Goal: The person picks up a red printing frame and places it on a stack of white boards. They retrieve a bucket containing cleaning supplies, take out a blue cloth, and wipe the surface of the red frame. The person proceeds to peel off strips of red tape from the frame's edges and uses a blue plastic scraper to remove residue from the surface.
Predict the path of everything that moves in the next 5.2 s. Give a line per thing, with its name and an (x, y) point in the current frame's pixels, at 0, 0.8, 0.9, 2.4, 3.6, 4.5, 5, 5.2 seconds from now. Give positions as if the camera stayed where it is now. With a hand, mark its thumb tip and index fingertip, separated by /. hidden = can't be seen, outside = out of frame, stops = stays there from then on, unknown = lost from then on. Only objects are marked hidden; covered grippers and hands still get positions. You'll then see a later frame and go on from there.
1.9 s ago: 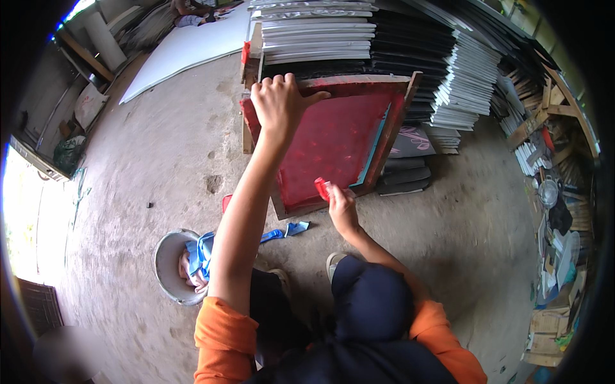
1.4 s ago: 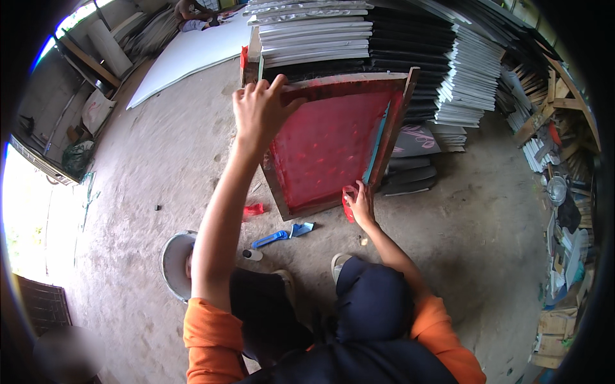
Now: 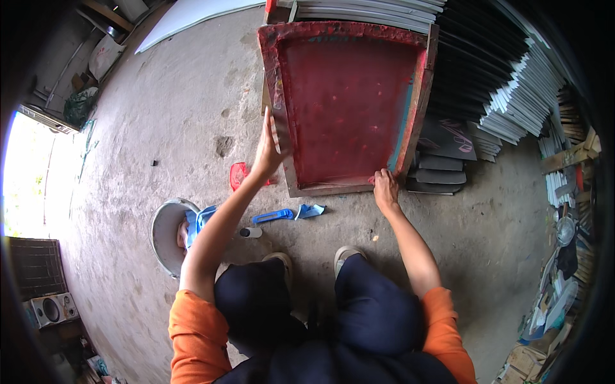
red tape strip: (369, 180) (330, 145) (342, 128) (275, 145) (242, 127) (231, 145) (250, 175) (251, 177)
left hand: (291, 148)/(271, 111) (294, 165)/(284, 138) (294, 165)/(284, 137) (264, 151)/(266, 146) (212, 129)/(217, 127) (208, 146)/(198, 141) (240, 179)/(241, 173) (241, 184)/(242, 175)
right hand: (380, 180)/(379, 177) (360, 116)/(355, 111) (369, 106)/(365, 100) (277, 137)/(272, 125) (254, 164)/(252, 113) (260, 149)/(253, 139) (248, 171)/(246, 164) (251, 173)/(249, 168)

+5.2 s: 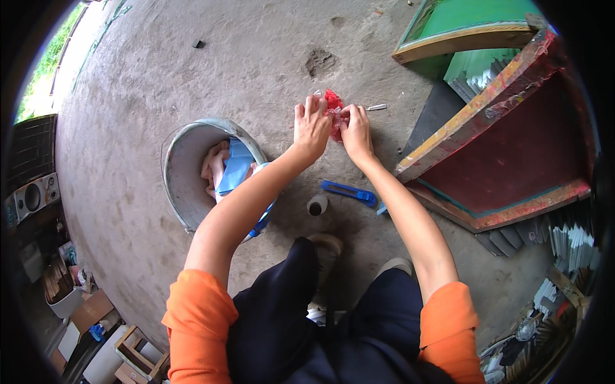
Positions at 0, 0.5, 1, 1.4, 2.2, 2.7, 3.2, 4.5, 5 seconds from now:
red tape strip: (335, 119) (332, 120) (345, 131) (331, 112) stops
long red tape strip: hidden hidden hidden hidden (404, 167) (413, 171) (460, 168) (500, 162) (523, 175)
crumpled red tape: (335, 130) (325, 118) (335, 131) stops
left hand: (323, 127)/(330, 115) (331, 150)/(330, 122) (338, 142)/(332, 125) (376, 183)/(381, 158) (397, 174)/(401, 139) (396, 171)/(398, 144) (392, 166)/(397, 141) (433, 136)/(439, 104) (433, 133)/(434, 100)
right hand: (344, 120)/(345, 113) (348, 127)/(347, 121) (372, 155)/(372, 148) (452, 199)/(466, 188) (401, 174)/(408, 177) (423, 177)/(423, 180) (476, 189)/(482, 195) (513, 165)/(512, 169) (536, 183)/(540, 179)

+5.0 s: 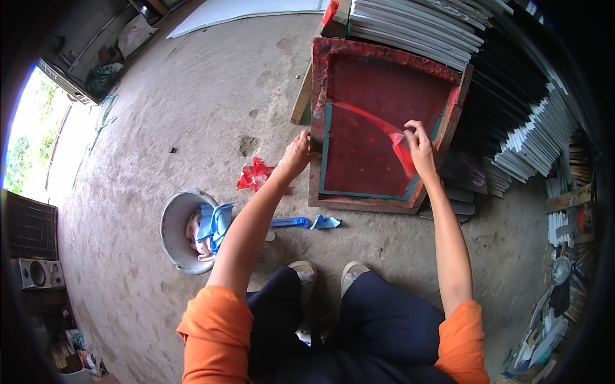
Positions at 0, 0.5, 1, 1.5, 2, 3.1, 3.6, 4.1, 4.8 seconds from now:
red wooden screen printing frame: (382, 127) (382, 127) (383, 127) (363, 156) (395, 156) (389, 160) (389, 158) (392, 159) (394, 157)
long red tape strip: (392, 134) (350, 163) (357, 95) (378, 214) (400, 226) (410, 151) (401, 164) (336, 177) (349, 173)
left hand: (320, 155)/(309, 134) (325, 115)/(309, 92) (325, 116)/(311, 95) (290, 78)/(289, 80) (334, 68)/(328, 74) (337, 78)/(327, 79) (331, 81)/(321, 77) (329, 85)/(323, 83) (331, 80)/(323, 79)
right hand: (407, 131)/(410, 126) (333, 111)/(343, 100) (361, 98)/(367, 107) (339, 137)/(344, 143) (372, 147)/(375, 155) (402, 128)/(411, 136) (425, 130)/(429, 118) (335, 137)/(351, 116) (345, 111)/(346, 112)

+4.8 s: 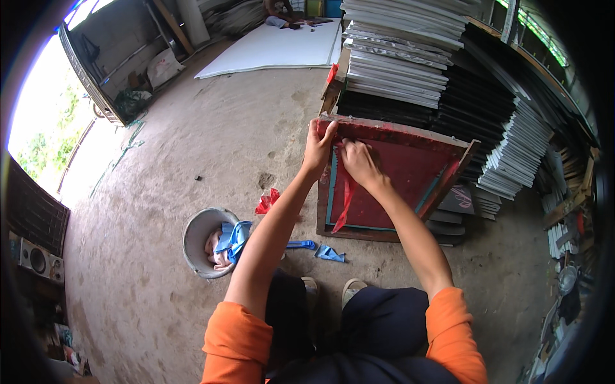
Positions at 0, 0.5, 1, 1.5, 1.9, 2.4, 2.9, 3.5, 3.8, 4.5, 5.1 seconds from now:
red wooden screen printing frame: (384, 182) (382, 181) (377, 177) (383, 172) (375, 172) (379, 163) stops
long red tape strip: (347, 190) (348, 184) (369, 199) (393, 193) (388, 197) (364, 193) (291, 174) (246, 168) (246, 182) (276, 195) (277, 190)
left hand: (334, 122)/(329, 122) (336, 122)/(330, 121) (326, 119)/(325, 118) (340, 126)/(325, 103) (332, 129)/(319, 106) (350, 162)/(346, 149) (274, 157)/(273, 163) (200, 163)/(200, 160) (203, 174)/(202, 170) (274, 194)/(267, 184) (266, 187)/(267, 183)
right hand: (343, 144)/(345, 146) (348, 141)/(341, 144) (370, 157)/(362, 165) (386, 158)/(378, 164) (380, 162)/(375, 171) (360, 175)/(362, 185) (295, 181)/(306, 158) (291, 177)/(293, 174) (280, 183)/(284, 177) (276, 181)/(283, 178) (281, 183)/(284, 172)

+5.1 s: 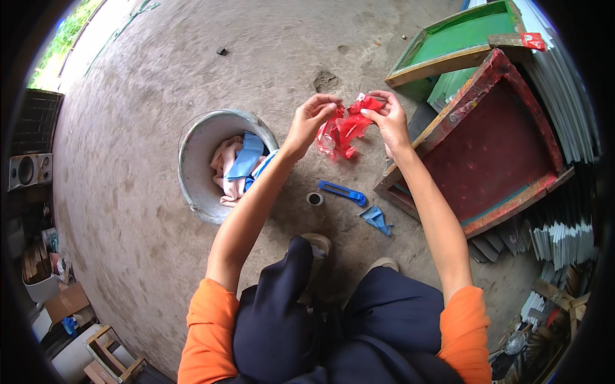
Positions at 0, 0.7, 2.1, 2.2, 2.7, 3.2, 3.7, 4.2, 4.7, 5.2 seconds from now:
long red tape strip: (351, 117) (338, 117) (336, 132) (336, 134) (341, 128) (345, 112) (338, 118) (335, 123) stops
crumpled red tape: (338, 142) (338, 142) (339, 141) (339, 143) (341, 136) (344, 117) (338, 123) (335, 129) stops
left hand: (338, 108)/(339, 99) (323, 111)/(323, 100) (336, 138)/(338, 137) (335, 138)/(338, 136) (335, 124)/(334, 115) (327, 131)/(331, 124) (330, 126)/(333, 112) (342, 126)/(331, 113) (320, 111)/(319, 109) (222, 174)/(224, 169)
right hand: (362, 110)/(370, 93) (376, 125)/(379, 114) (358, 151)/(356, 145) (357, 151)/(357, 146) (356, 144)/(358, 136) (364, 135)/(371, 121) (365, 137)/(370, 116) (348, 135)/(351, 117) (369, 124)/(366, 111) (272, 144)/(265, 138)

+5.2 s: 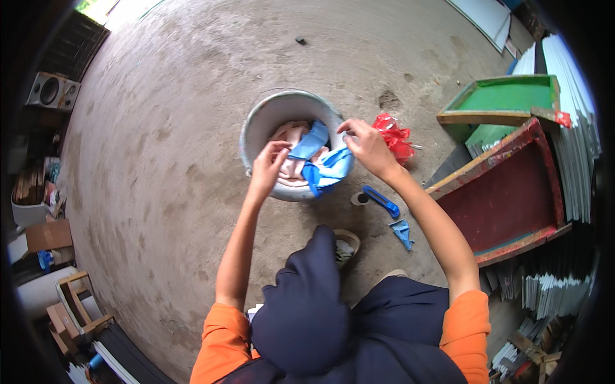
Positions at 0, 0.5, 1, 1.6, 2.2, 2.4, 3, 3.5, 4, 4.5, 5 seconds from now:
blue cloth: (322, 160) (326, 161) (326, 176) stops
pale pink cloth strip: (291, 161) (291, 161) (300, 137) (314, 147) (315, 151) (316, 152) (314, 151) (343, 137) (396, 68) (485, 213) (444, 203)
left hand: (287, 150)/(289, 145) (290, 158)/(290, 153) (298, 148)/(297, 139) (310, 153)/(308, 146) (321, 159)/(316, 154) (318, 158)/(316, 155) (311, 155)/(316, 151) (276, 144)/(267, 133) (322, 112)/(329, 106) (412, 113)/(402, 119) (472, 176)/(463, 169)
right hand: (350, 137)/(346, 131) (326, 154)/(326, 144) (305, 141)/(312, 127) (330, 151)/(339, 140) (329, 151)/(339, 139) (331, 152)/(339, 140) (323, 154)/(329, 142) (385, 105)/(395, 87) (500, 33)/(506, 19) (574, 184)/(578, 173) (441, 218)/(437, 184)

